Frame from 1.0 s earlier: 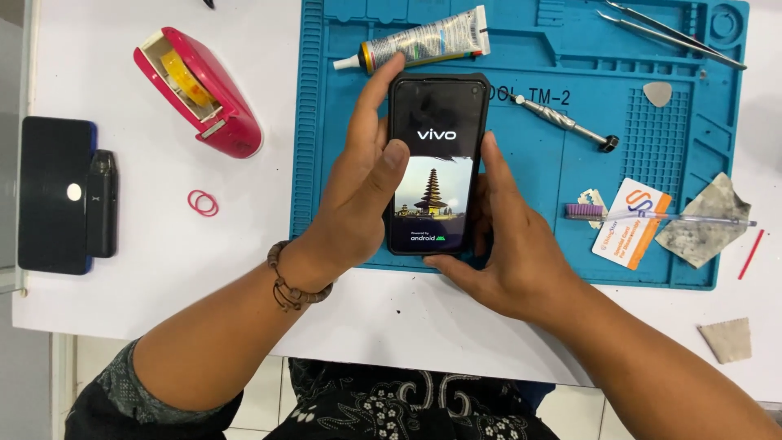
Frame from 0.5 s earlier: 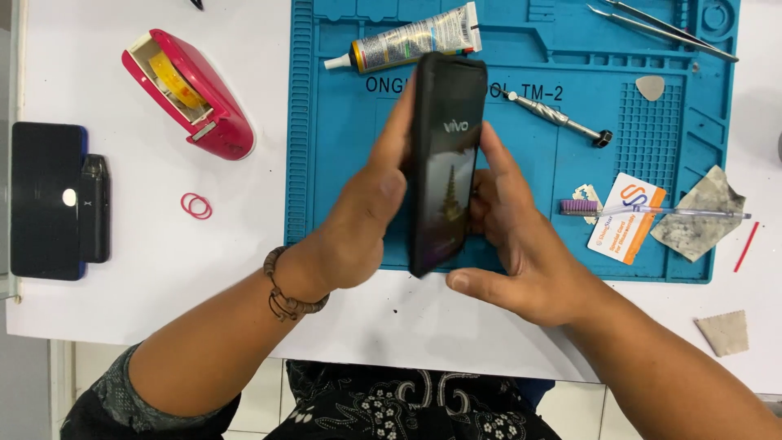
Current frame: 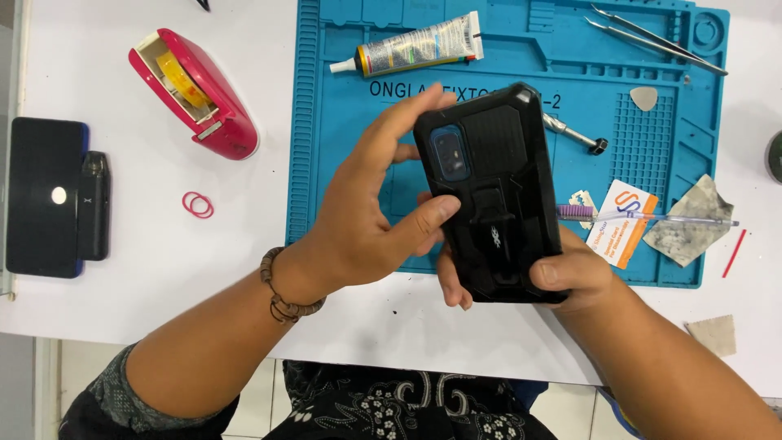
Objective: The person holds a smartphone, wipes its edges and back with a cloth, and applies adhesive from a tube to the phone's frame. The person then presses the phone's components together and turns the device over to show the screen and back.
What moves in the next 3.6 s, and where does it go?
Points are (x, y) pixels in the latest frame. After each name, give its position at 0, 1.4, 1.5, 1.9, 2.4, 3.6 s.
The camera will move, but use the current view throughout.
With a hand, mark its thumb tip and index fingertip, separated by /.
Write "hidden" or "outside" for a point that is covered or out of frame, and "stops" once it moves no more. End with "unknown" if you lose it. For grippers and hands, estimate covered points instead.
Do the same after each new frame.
smartphone in black rugged case: (491, 196) (489, 213) (493, 216) (492, 220) (480, 205) (454, 177)
left hand: (446, 195)/(432, 92) (357, 133)/(394, 120) (357, 131)/(372, 122) (381, 163)/(406, 159) (379, 176)/(416, 125) (437, 228)/(424, 88)
right hand: (536, 272)/(431, 194) (561, 262)/(423, 227) (565, 263)/(430, 221) (569, 266)/(439, 210) (513, 284)/(458, 176) (471, 224)/(493, 136)

